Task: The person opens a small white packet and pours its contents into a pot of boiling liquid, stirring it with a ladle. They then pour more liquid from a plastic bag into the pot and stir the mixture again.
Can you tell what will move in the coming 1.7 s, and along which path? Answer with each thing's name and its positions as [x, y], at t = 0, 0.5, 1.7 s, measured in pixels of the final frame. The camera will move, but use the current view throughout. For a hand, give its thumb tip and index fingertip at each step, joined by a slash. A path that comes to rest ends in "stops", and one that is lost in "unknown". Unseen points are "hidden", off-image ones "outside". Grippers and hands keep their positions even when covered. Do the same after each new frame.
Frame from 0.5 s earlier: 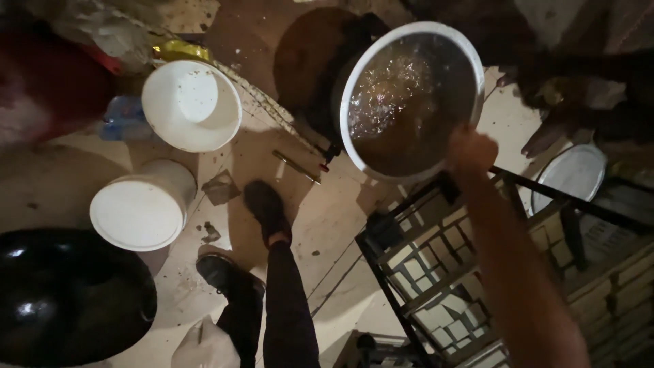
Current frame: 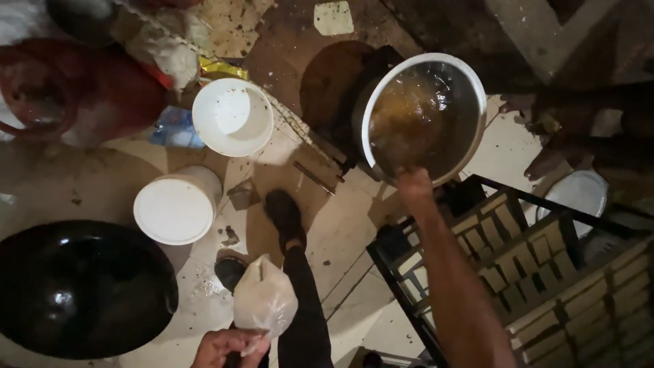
metal ladle: [403, 158] [415, 177] [227, 92]
clear plastic bag with pale contents: [265, 298] [230, 315] [149, 349]
left hand: [257, 341]/[239, 343] [207, 356]/[199, 361] outside
right hand: [406, 172]/[406, 173] [406, 218]/[415, 217] [307, 222]/[327, 216]

